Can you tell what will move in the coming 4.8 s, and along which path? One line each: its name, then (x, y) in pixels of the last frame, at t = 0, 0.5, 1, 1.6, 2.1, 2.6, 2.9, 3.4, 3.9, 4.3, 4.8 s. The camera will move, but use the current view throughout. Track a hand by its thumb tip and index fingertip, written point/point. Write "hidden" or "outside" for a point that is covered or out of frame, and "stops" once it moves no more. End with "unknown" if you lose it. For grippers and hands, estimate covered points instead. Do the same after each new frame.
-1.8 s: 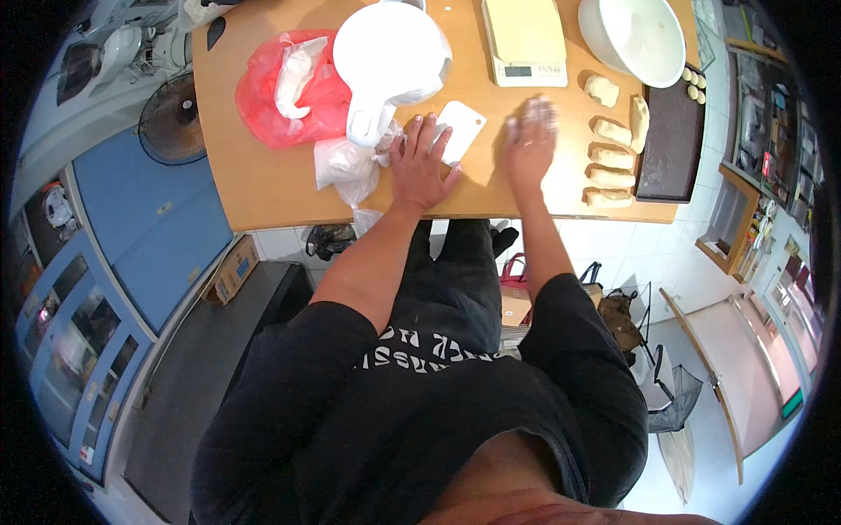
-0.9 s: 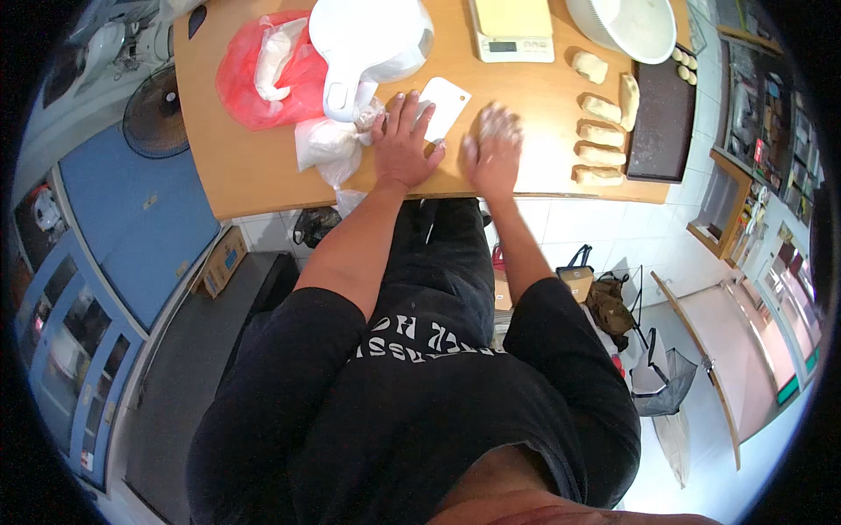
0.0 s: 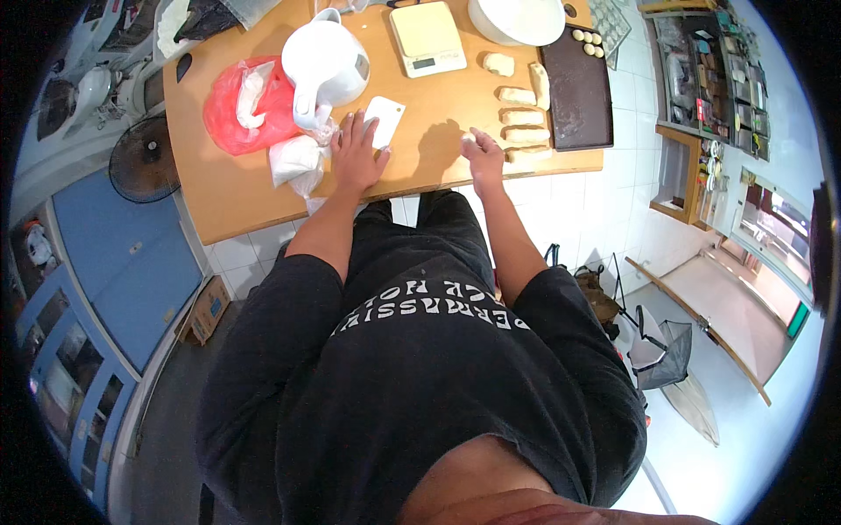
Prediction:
small round dough ball: (468, 139) (571, 97) (578, 79) (578, 43) stops
large lump of pale dough: (498, 63) (498, 63) (498, 63) (498, 63) (498, 63) (498, 63) (498, 63) (498, 63) (498, 69) (484, 72) (437, 123)
left hand: (385, 151)/(375, 120) (387, 144)/(362, 116) (461, 141)/(439, 112) (538, 99)/(545, 67) (531, 99)/(533, 65) (528, 105)/(528, 70) (504, 121)/(498, 97) (487, 123)/(485, 104) (489, 73)/(505, 60) (478, 85)/(484, 65) (416, 129)/(407, 105)
right hand: (466, 143)/(470, 131) (581, 101)/(568, 87) (578, 77)/(573, 72) (569, 47)/(579, 38) (567, 51)/(576, 42) (580, 46)/(590, 43) (580, 81)/(582, 77) (544, 119)/(542, 115) (559, 164)/(557, 158) (543, 165)/(542, 159) (504, 145)/(504, 139)

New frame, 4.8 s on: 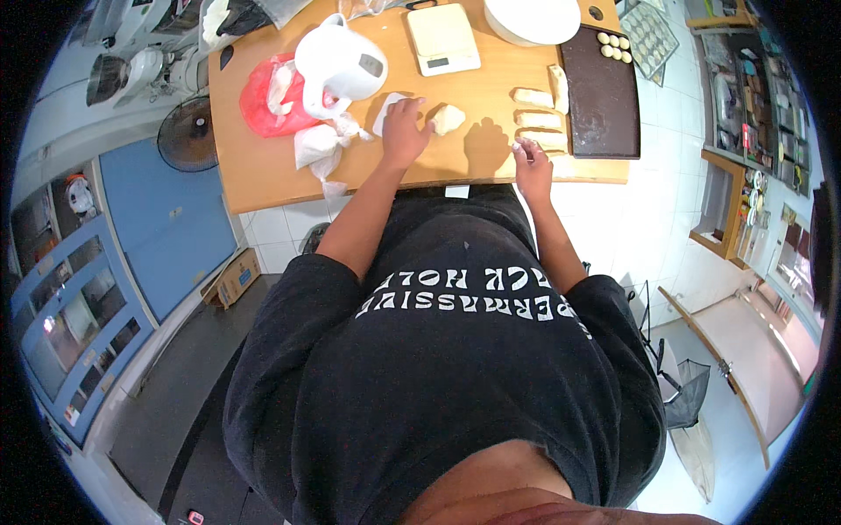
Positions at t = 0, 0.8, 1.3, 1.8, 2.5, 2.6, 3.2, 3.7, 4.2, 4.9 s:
large lump of pale dough: (448, 119) (448, 119) (448, 118) (445, 120) (440, 123) (443, 121) (475, 127) (570, 124) (549, 144) (467, 131)
white plastic dough scraper: (388, 114) (417, 113) (485, 136) (498, 144) (473, 91) stops
left hand: (430, 125)/(422, 101) (413, 120)/(411, 110) (448, 136)/(442, 117) (461, 125)/(456, 116) (430, 105)/(434, 113) (430, 110)/(437, 112) (469, 140)/(468, 107) (512, 126)/(506, 103) (544, 133)/(541, 118) (451, 118)/(442, 102)
right hand: (515, 146)/(517, 140) (492, 143)/(495, 135) (489, 153)/(487, 153) (501, 157)/(499, 159) (467, 125)/(456, 127) (474, 124)/(457, 124) (491, 130)/(488, 127) (584, 136)/(586, 123) (566, 145)/(576, 127) (469, 147)/(476, 116)

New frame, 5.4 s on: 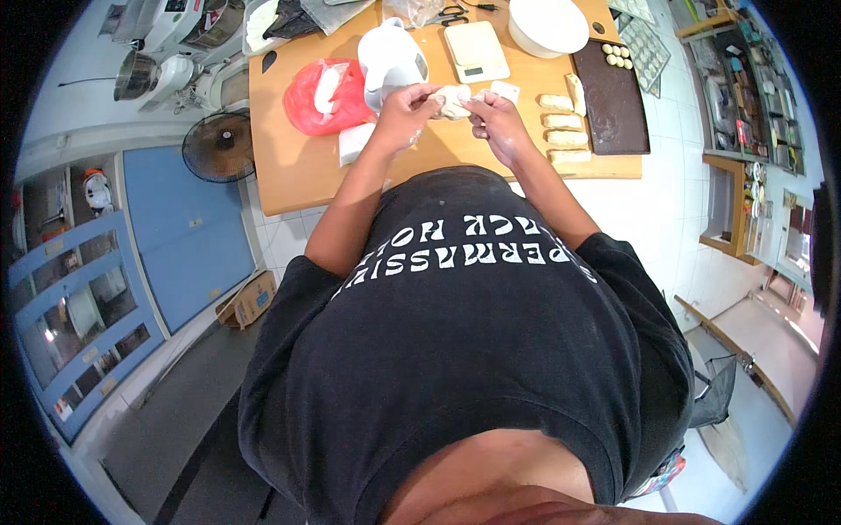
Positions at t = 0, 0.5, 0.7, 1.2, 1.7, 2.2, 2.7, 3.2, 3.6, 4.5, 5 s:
large lump of pale dough: (452, 101) (440, 105) (445, 103) (451, 103) (498, 100) (556, 117) (588, 121) (596, 82) (586, 95) (607, 81) (609, 84)
left hand: (443, 99)/(444, 93) (423, 99)/(424, 90) (430, 97)/(427, 87) (440, 86)/(451, 88) (484, 74)/(488, 85) (560, 106)/(553, 101) (504, 89)/(499, 87) (549, 84)/(546, 85) (538, 82)/(534, 83) (527, 92)/(524, 90) (519, 96)/(516, 93)
right hand: (464, 103)/(466, 105) (443, 103)/(446, 97) (455, 95)/(448, 96) (464, 115)/(463, 98) (531, 89)/(517, 85) (563, 86)/(544, 82) (575, 89)/(577, 101) (608, 77)/(596, 58) (588, 75)/(579, 70) (620, 64)/(607, 53) (616, 65)/(606, 67)

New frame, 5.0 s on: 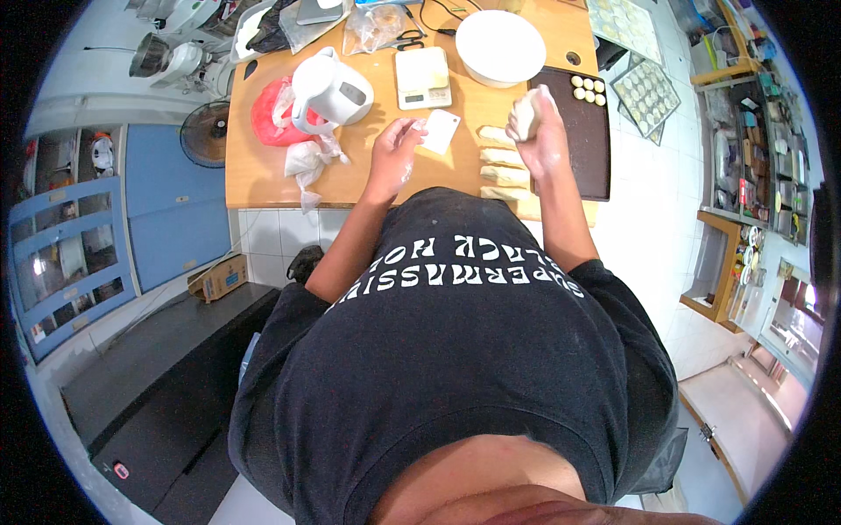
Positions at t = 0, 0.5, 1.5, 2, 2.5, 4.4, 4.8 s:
large lump of pale dough: (526, 115) (538, 115) (507, 122) (500, 135) (474, 136) (363, 139) (392, 129)
left hand: (419, 128)/(423, 124) (411, 129)/(417, 126) (417, 129)/(421, 127) (406, 134)/(414, 132) (376, 133)/(385, 130) (320, 140)/(329, 134) (376, 155)/(376, 112)
right hand: (536, 93)/(526, 96) (555, 96)/(537, 83) (522, 101)/(512, 94) (504, 100)/(499, 113) (477, 104)/(473, 118) (363, 135)/(376, 116) (394, 126)/(404, 113)

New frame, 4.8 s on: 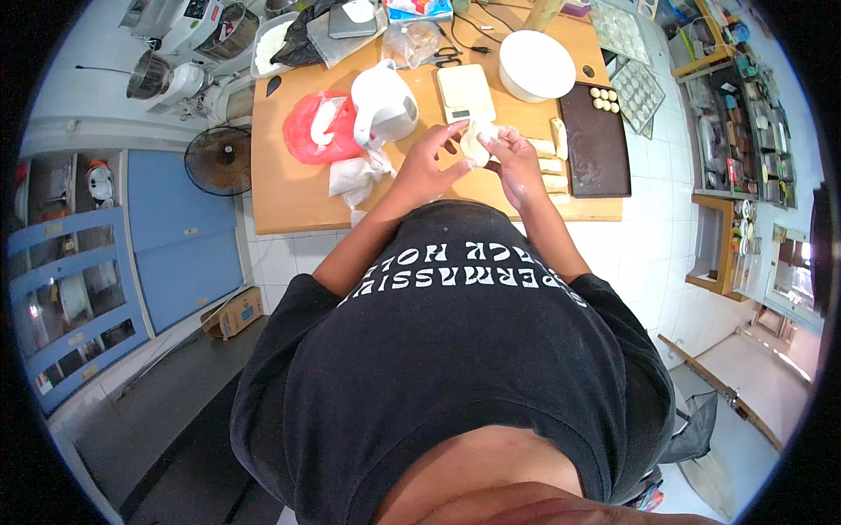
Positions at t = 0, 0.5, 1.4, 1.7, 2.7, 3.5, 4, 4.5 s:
large lump of pale dough: (477, 142) (511, 140) (552, 149) (566, 131) (467, 149) (458, 185) (428, 176) (434, 181)
left hand: (470, 166)/(466, 125) (507, 146)/(508, 132) (518, 160)/(505, 127) (502, 150)/(491, 123) (439, 165)/(438, 139) (426, 188)/(424, 162) (424, 198)/(419, 158) (425, 185)/(421, 168)
right hand: (483, 139)/(485, 127) (541, 125)/(529, 123) (546, 151)/(541, 134) (573, 133)/(558, 107) (483, 146)/(475, 129) (464, 155)/(457, 164) (442, 163)/(437, 152) (444, 173)/(436, 166)

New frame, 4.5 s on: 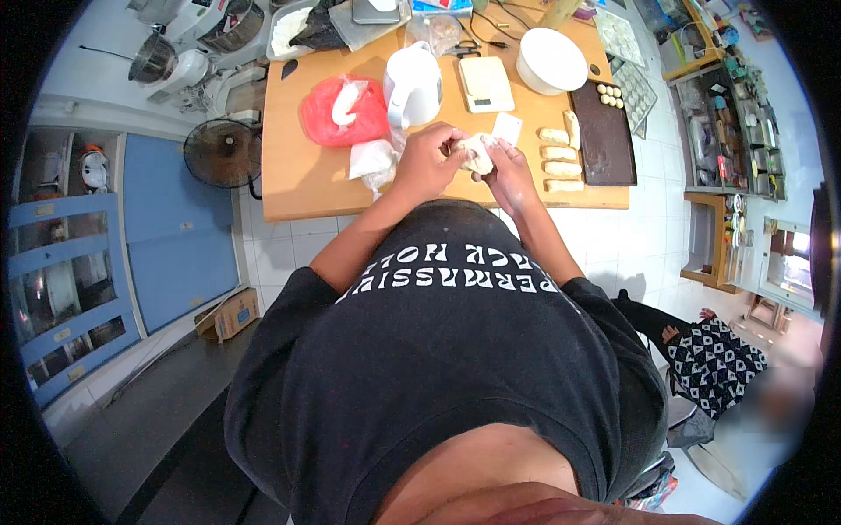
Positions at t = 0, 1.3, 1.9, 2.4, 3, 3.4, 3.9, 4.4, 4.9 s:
large lump of pale dough: (476, 154) (526, 111) (556, 109) (559, 120) (548, 131) (532, 131) (491, 146) (470, 143) (456, 138)
left hand: (469, 155)/(464, 139) (516, 112)/(494, 81) (557, 122)/(543, 92) (551, 120)/(541, 100) (542, 131)/(526, 108) (521, 135)/(511, 104) (482, 146)/(469, 118) (460, 140)/(457, 116) (450, 148)/(442, 122)
right hand: (485, 146)/(476, 141) (543, 121)/(539, 112) (572, 116)/(566, 113) (565, 127)/(562, 113) (559, 139)/(558, 127) (541, 142)/(531, 132) (496, 156)/(502, 146) (477, 150)/(482, 146) (476, 147)/(477, 135)

